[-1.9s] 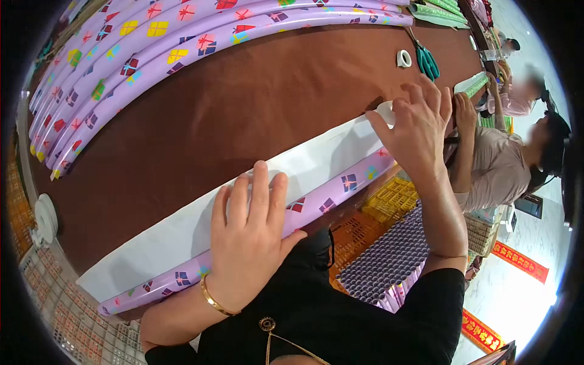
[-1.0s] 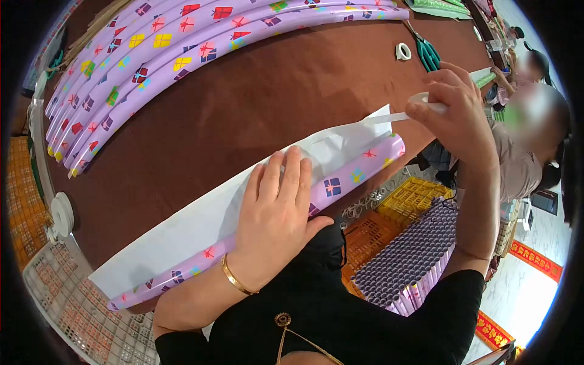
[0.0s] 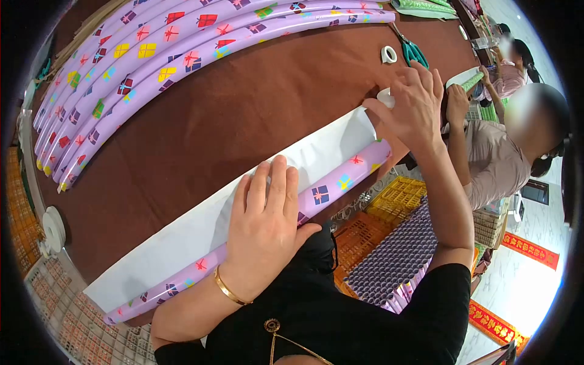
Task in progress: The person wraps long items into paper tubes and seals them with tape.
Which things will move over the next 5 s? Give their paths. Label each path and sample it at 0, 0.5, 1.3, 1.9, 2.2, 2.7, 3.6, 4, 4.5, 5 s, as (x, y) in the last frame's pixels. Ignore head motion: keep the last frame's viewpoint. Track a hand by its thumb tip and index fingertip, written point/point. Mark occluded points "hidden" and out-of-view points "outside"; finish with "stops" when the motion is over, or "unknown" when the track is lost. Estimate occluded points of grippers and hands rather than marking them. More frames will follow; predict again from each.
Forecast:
purple gift-wrap tube with white flap: (266, 210) (268, 205) (229, 225) (200, 232) (257, 204) stops
large white tape roll: (390, 100) (390, 112) (390, 112) (390, 112) (402, 104) (391, 83) (394, 78) (400, 80) (397, 76) (357, 49)
teal-handled scissors: (410, 48) (406, 47) (408, 51) (408, 51) (408, 51) (405, 48) (404, 163) (391, 146) (387, 139) (396, 131)
left hand: (307, 228)/(290, 173) (310, 223)/(297, 169) (318, 219)/(303, 177) (383, 159)/(361, 146) (397, 127)/(401, 106) (408, 97)/(387, 94) (415, 93)/(394, 93) (422, 98)/(402, 96) (421, 93)/(401, 92) (370, 63)/(334, 33)
right hand: (371, 100)/(392, 84) (406, 52)/(415, 51) (408, 68)/(412, 71) (396, 97)/(395, 86) (414, 91)/(408, 95) (416, 60)/(422, 59) (414, 187)/(425, 174) (406, 167)/(412, 166) (403, 155)/(406, 156) (405, 147)/(406, 149)

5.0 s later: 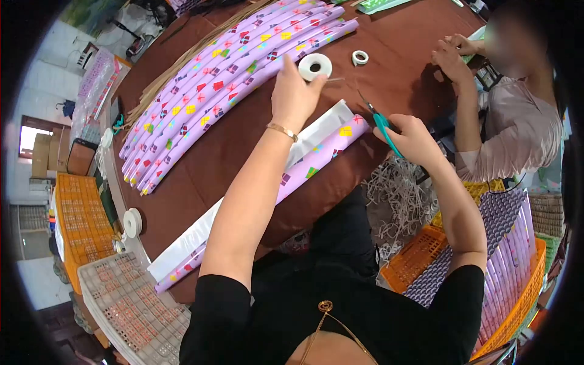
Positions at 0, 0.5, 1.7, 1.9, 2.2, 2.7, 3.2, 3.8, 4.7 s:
purple gift-wrap tube with white flap: (263, 187) (262, 204) (249, 220) (250, 220) (251, 220) (251, 221) (250, 220) (244, 227) (240, 231)
teal-handled scissors: (380, 120) (361, 148) (328, 153) (328, 151) (328, 118) (324, 98) (348, 86) (289, 190) (281, 193)
left hand: (318, 75)/(288, 66) (295, 214)/(285, 187) (281, 216)/(283, 196) (280, 215)/(283, 197) (280, 214)/(282, 196) (283, 213)/(281, 195) (281, 217)/(275, 196) (245, 250)/(225, 231) (246, 248)/(225, 232)
right hand: (375, 130)/(387, 132) (362, 165)/(378, 155) (321, 168)/(350, 160) (319, 167)/(348, 157) (314, 142)/(340, 143) (311, 120)/(337, 110) (329, 104)/(355, 97) (281, 222)/(299, 192) (269, 225)/(296, 200)

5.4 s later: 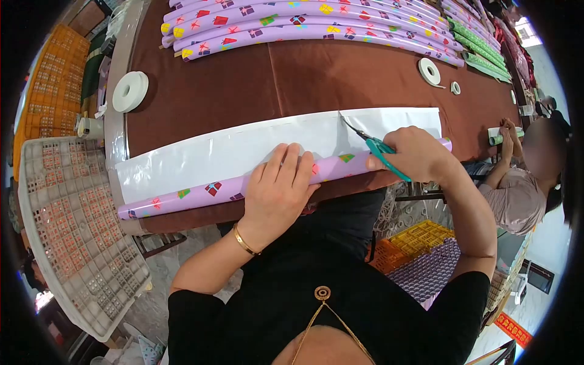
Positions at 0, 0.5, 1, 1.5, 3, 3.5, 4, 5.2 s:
purple gift-wrap tube with white flap: (306, 162) (310, 161) (312, 154) (307, 159) (314, 156) (322, 156) stops
teal-handled scissors: (373, 144) (420, 100) (420, 129) (329, 147) (325, 131) (379, 133) (384, 130) (383, 121)
left hand: (308, 185)/(309, 155) (311, 185)/(311, 154) (300, 186)/(294, 151) (290, 188)/(278, 159) (291, 187)/(280, 157) (342, 178)/(337, 140) stops
right hand: (365, 162)/(398, 164) (404, 123)/(423, 114) (430, 141)/(430, 123) (337, 177)/(364, 148) (330, 151)/(355, 140) (376, 153)/(403, 145) (381, 154)/(408, 145) (381, 141)/(408, 139)

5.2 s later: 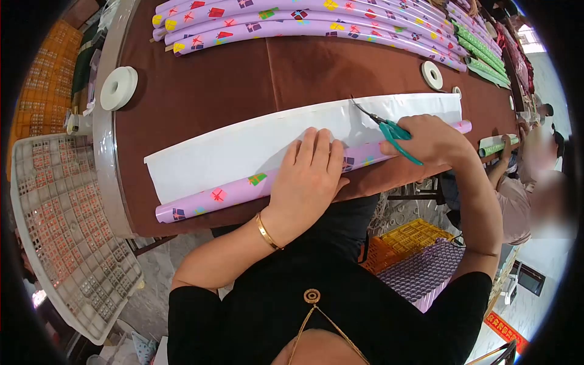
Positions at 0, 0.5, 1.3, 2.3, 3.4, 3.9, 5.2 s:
purple gift-wrap tube with white flap: (324, 157) (339, 152) (365, 140) (374, 138) (376, 139) (359, 141) (366, 142)
teal-handled scissors: (386, 127) (430, 90) (480, 102) stops
left hand: (339, 181)/(336, 144) (335, 177)/(338, 146) (371, 163)/(362, 113) (370, 166)/(359, 116) (370, 165)/(361, 117) (363, 171)/(356, 122) (362, 171)/(356, 122)
right hand: (382, 147)/(408, 144) (425, 102)/(437, 107) (410, 116)/(414, 97) (423, 113)/(423, 101) (449, 89)/(453, 98) (447, 97)/(446, 100) (429, 99)/(464, 78)

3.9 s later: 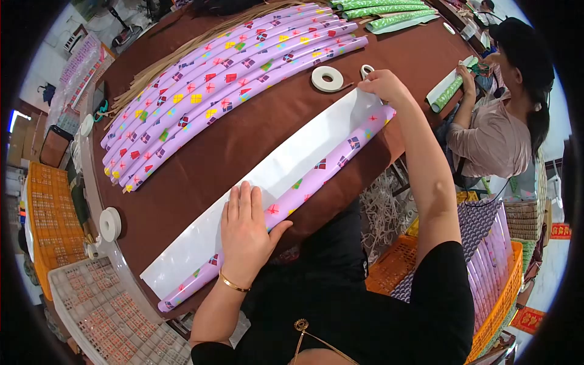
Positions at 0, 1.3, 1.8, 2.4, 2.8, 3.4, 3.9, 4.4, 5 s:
purple gift-wrap tube with white flap: (278, 194) (273, 199) (258, 215) (241, 230) (239, 232) (239, 232) (230, 238) (208, 256) (215, 249)
left hand: (286, 222)/(254, 188) (284, 223)/(252, 189) (281, 226)/(250, 192) (261, 242)/(221, 209) (257, 249)/(217, 215) (256, 249)/(217, 215) (248, 255)/(203, 224) (222, 274)/(179, 245) (178, 280)/(148, 269)
right hand: (357, 86)/(363, 88) (338, 103)/(358, 55) (280, 145)/(285, 92) (264, 155)/(263, 108) unknown

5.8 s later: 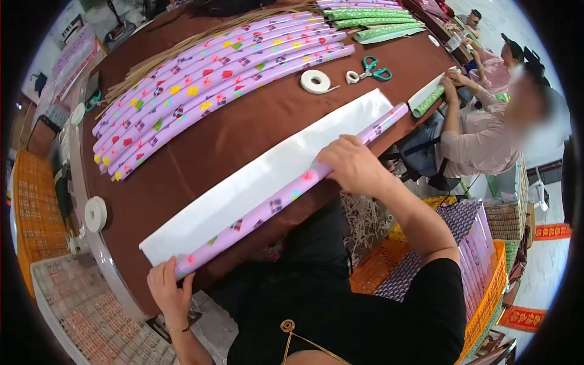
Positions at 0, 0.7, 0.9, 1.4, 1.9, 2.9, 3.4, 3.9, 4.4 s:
purple gift-wrap tube with white flap: (292, 181) (234, 213) (231, 215) (221, 219) (220, 219) (224, 213) stops
left hand: (192, 273)/(174, 258) (193, 269)/(163, 251) (166, 264)/(135, 255) (150, 246)/(126, 235) (151, 248)/(123, 234) (139, 249)/(123, 235) (140, 246)/(127, 231) (143, 246)/(120, 232) (151, 256)/(137, 249)
right hand: (332, 176)/(323, 160) (162, 228)/(150, 218) (157, 241)/(148, 234) (147, 243)/(142, 243) (148, 243)/(144, 243) (144, 226)/(145, 223) (142, 223)/(145, 221) (145, 225)/(146, 222) (145, 218)/(145, 217)

